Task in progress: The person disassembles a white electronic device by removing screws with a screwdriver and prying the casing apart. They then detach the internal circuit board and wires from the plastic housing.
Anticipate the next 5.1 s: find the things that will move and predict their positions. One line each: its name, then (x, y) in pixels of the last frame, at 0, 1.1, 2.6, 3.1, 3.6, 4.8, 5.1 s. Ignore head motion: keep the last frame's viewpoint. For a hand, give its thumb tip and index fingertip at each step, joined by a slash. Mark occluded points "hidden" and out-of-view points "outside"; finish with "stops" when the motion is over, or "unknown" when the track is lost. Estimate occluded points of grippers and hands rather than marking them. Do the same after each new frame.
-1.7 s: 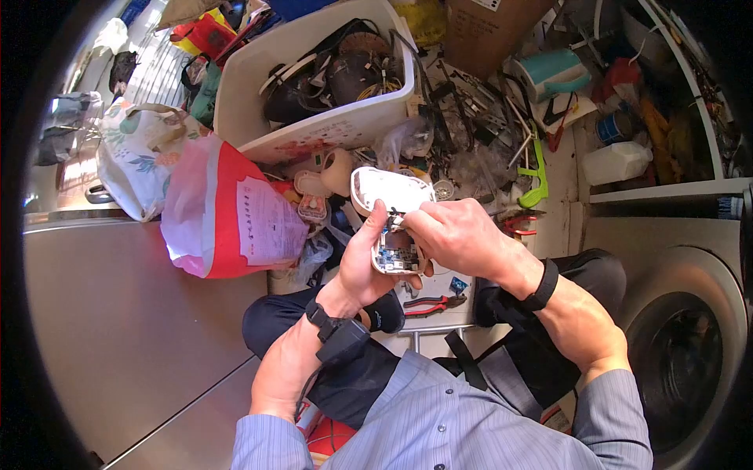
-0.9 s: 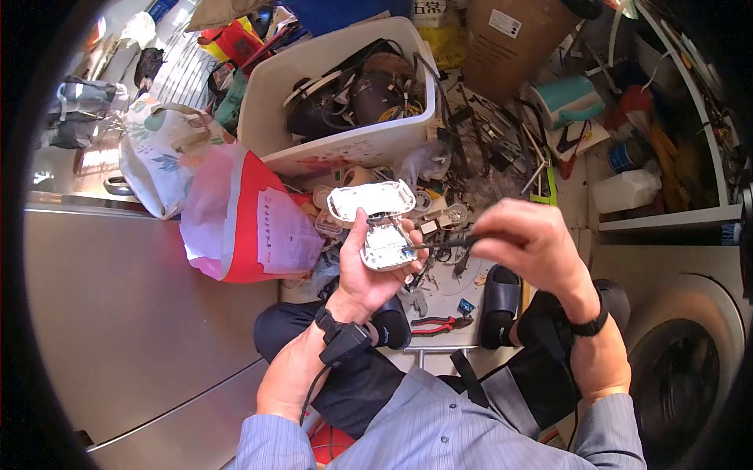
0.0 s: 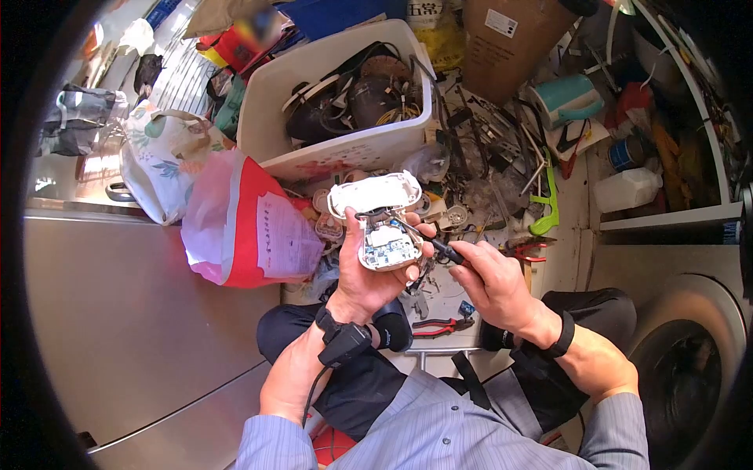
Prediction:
white plastic device housing: (381, 215) (399, 231) (403, 225) (396, 230) (412, 232) (410, 237) (410, 239)
black-handled screwdriver: (440, 247) (453, 250) (446, 243) (438, 249) (456, 237) (460, 244) (461, 246)
blue circuit board: (388, 246) (414, 257) (402, 259) (412, 267) (411, 265) (409, 272) (404, 276)
left hand: (341, 207)/(415, 212) (427, 270)/(433, 239) (362, 208)/(446, 232) (424, 266)/(440, 241) (380, 216)/(449, 253) (368, 220)/(449, 259) (368, 217)/(449, 259)
right hand: (454, 273)/(454, 246) (471, 258)/(474, 259) (469, 267)/(461, 238) (460, 271)/(454, 252) (477, 259)/(475, 246) (484, 258)/(474, 238) (490, 262)/(480, 239)

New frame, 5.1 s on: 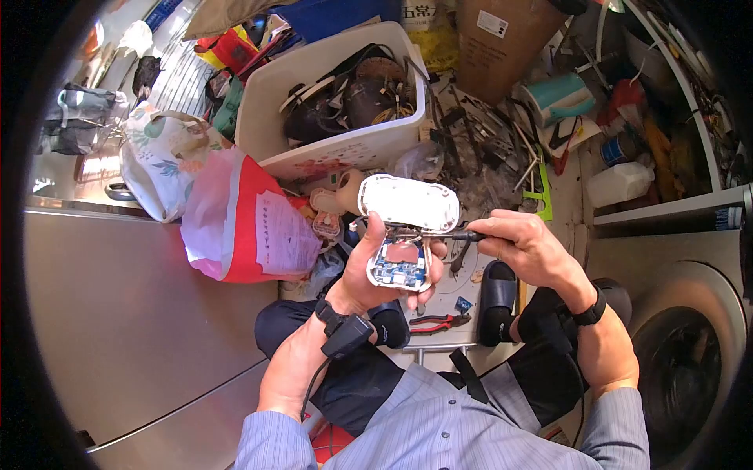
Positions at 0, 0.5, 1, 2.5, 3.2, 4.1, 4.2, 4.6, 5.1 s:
white plastic device housing: (405, 228) (401, 226) (386, 216) (408, 228) (400, 229) (421, 248) (423, 250) (424, 260) (429, 270)
black-handled screwdriver: (454, 235) (443, 241) (423, 229) (448, 243) (466, 244) (477, 250) (479, 249) (475, 251) (477, 261)
blue circuit board: (400, 264) (396, 263) (387, 244) (407, 260) (401, 257) (417, 282) (418, 285) (418, 294) (421, 304)
left hand: (364, 208)/(442, 248) (352, 213)/(439, 240) (351, 201)/(421, 226) (355, 216)/(443, 238) (360, 217)/(433, 237) (402, 237)/(449, 272) (407, 241)/(450, 275) (408, 253)/(448, 285) (419, 275)/(448, 296)
right hand: (482, 250)/(472, 228) (467, 251)/(452, 248) (440, 246)/(438, 224) (457, 255)/(464, 255) (484, 257)/(474, 237) (498, 259)/(485, 244) (500, 256)/(485, 242) (497, 259)/(481, 242) (498, 272)/(479, 257)

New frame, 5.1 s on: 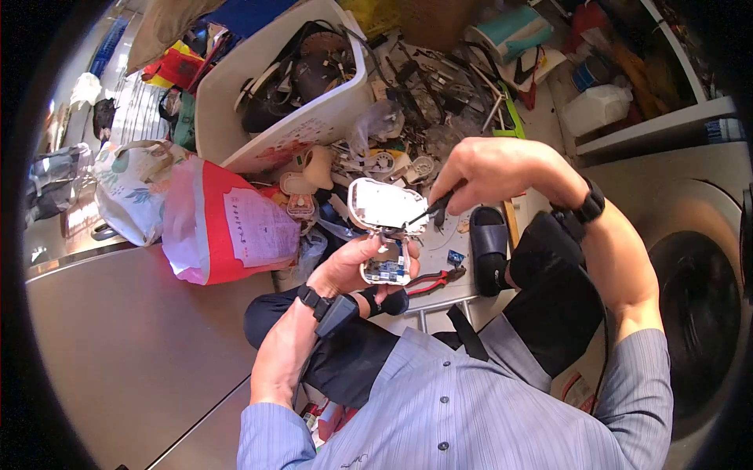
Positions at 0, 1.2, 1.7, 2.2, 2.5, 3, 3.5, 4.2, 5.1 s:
white plastic device housing: (387, 227) (387, 256) (386, 235) (386, 245) (383, 242) (340, 199) (336, 168) (334, 151) (341, 162)
black-handled screwdriver: (434, 207) (431, 227) (422, 218) (416, 229) (415, 221) (407, 194) (375, 177) (404, 148) (410, 151)
blue circuit board: (386, 264) (380, 290) (385, 267) (382, 282) (384, 278) (358, 210) hidden hidden hidden
left hand: (374, 234)/(416, 250) (359, 260)/(413, 282) (361, 219)/(415, 257) (361, 240)/(420, 277) (363, 236)/(421, 270) (319, 184)/(369, 196) (330, 175)/(374, 179) (348, 187)/(361, 175) (357, 199)/(372, 186)
right hand: (458, 214)/(436, 202) (450, 231)/(432, 228) (443, 224)/(432, 210) (418, 227)/(448, 207) (419, 222)/(448, 204) (403, 212)/(397, 187) (376, 206)/(371, 191) (390, 177)/(391, 176) (398, 177)/(396, 177)

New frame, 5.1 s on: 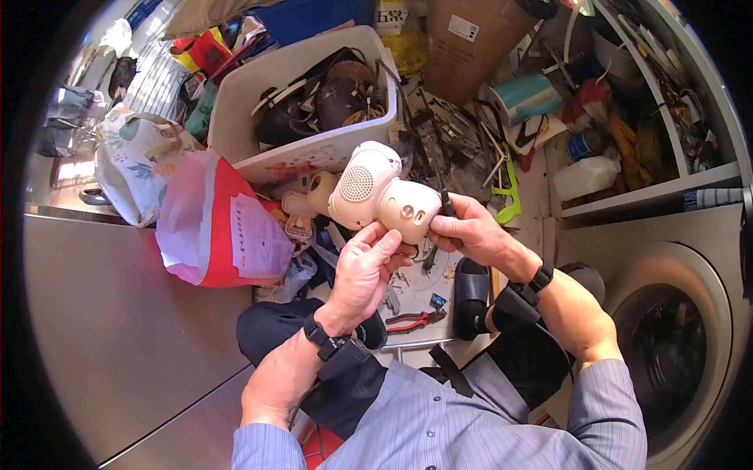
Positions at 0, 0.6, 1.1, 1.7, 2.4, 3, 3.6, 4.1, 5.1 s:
white plastic device housing: (381, 195) (377, 197) (379, 195) (385, 193) (355, 214) (336, 211) (353, 213) (363, 216) (372, 222)
black-handled screwdriver: (445, 199) (439, 209) (441, 215) (443, 215) (412, 291) (426, 250) (429, 242) (433, 240) (439, 238)
left hand: (393, 232)/(404, 224) (394, 231)/(399, 224) (397, 232)/(405, 223) (396, 231)/(407, 225) (325, 211)/(394, 212) (314, 208)/(370, 208) (323, 207)/(387, 215) (327, 210)/(395, 221) (343, 216)/(401, 228)
right hand: (432, 219)/(427, 219) (423, 235)/(416, 227) (427, 243)/(419, 229) (427, 242)/(422, 230) (421, 300)/(411, 273) (445, 266)/(432, 245) (453, 261)/(439, 239) (450, 256)/(441, 236) (462, 258)/(447, 237)

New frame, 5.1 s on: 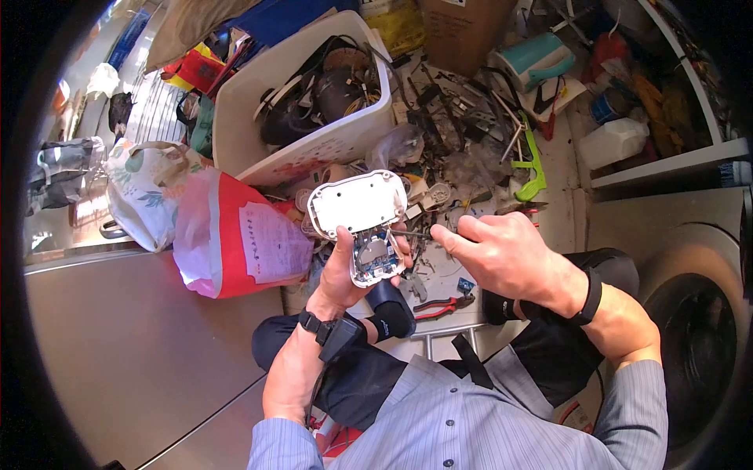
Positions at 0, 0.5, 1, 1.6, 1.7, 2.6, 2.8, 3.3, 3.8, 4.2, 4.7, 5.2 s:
white plastic device housing: (364, 224) (369, 230) (382, 235) (399, 240) (401, 241) (362, 215) (379, 212) (366, 211) (329, 204) (339, 208) (330, 213) (329, 209)
black-handled screwdriver: (435, 236) (438, 245) (439, 243) (432, 257) (431, 259) (461, 225) (417, 227) (412, 215) (445, 227) (443, 221) (440, 220) (438, 228)
blue circuit board: (374, 256) (373, 262) (377, 267) (393, 272) (395, 274) (376, 239) (397, 243) (392, 233) (400, 233) (398, 249) (392, 246) (404, 251)
left hand: (329, 224)/(400, 225) (348, 226)/(397, 232) (361, 225)/(407, 247) (374, 232)/(427, 251) (381, 232)/(429, 252) (348, 204)/(393, 217) (361, 207)/(407, 214) (342, 205)/(401, 205) (308, 215)/(365, 192) (316, 216)/(377, 197) (328, 235)/(368, 197) (314, 227)/(369, 199)
right hand: (464, 257)/(444, 235) (453, 257)/(443, 241) (456, 252)/(443, 239) (434, 276)/(456, 265) (435, 275)/(457, 268) (452, 253)/(463, 249) (403, 250)/(407, 236) (406, 236)/(415, 224) (414, 247)/(410, 239) (418, 243)/(405, 237) (415, 236)/(414, 242) (418, 253)/(413, 247)

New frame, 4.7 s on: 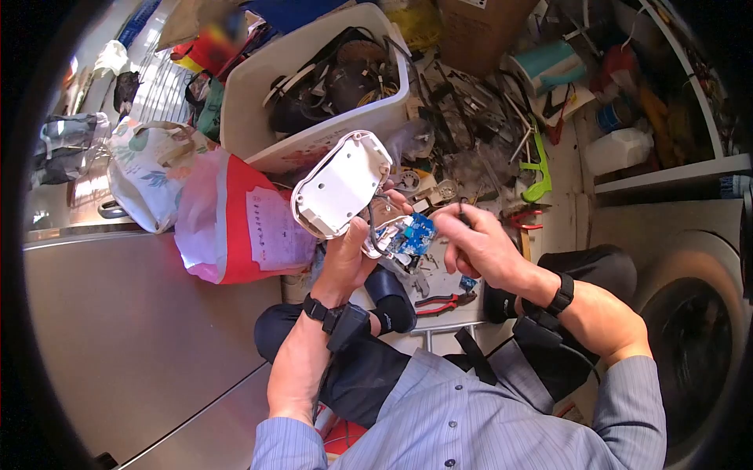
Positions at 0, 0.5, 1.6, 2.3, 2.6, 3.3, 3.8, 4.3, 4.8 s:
white plastic device housing: (353, 197) (352, 193) (356, 196) (366, 199) (364, 199) (311, 199) (348, 204) (378, 210) (389, 209)
black-handled screwdriver: (461, 211) (458, 219) (459, 216) (450, 221) (446, 218) (482, 220) (442, 193) (464, 207) (469, 202)
blue circuit board: (413, 235) (423, 241) (421, 243) (425, 246) (428, 228) (468, 225) (455, 220) (441, 235) (456, 232)
left hand: (354, 219)/(389, 185) (337, 210)/(390, 187) (348, 202)/(390, 194) (361, 204)/(400, 198) (352, 200)/(393, 195) (325, 210)/(344, 198) (358, 216)/(382, 205) (388, 233)/(412, 212) (398, 239)/(417, 205)
right hand: (438, 226)/(433, 233) (438, 243)/(431, 237) (439, 223)/(433, 235) (432, 240)/(424, 233) (425, 266)/(416, 200) (466, 239)/(469, 211) (463, 204)/(422, 223) (450, 214)/(449, 230) (471, 206)/(456, 234)

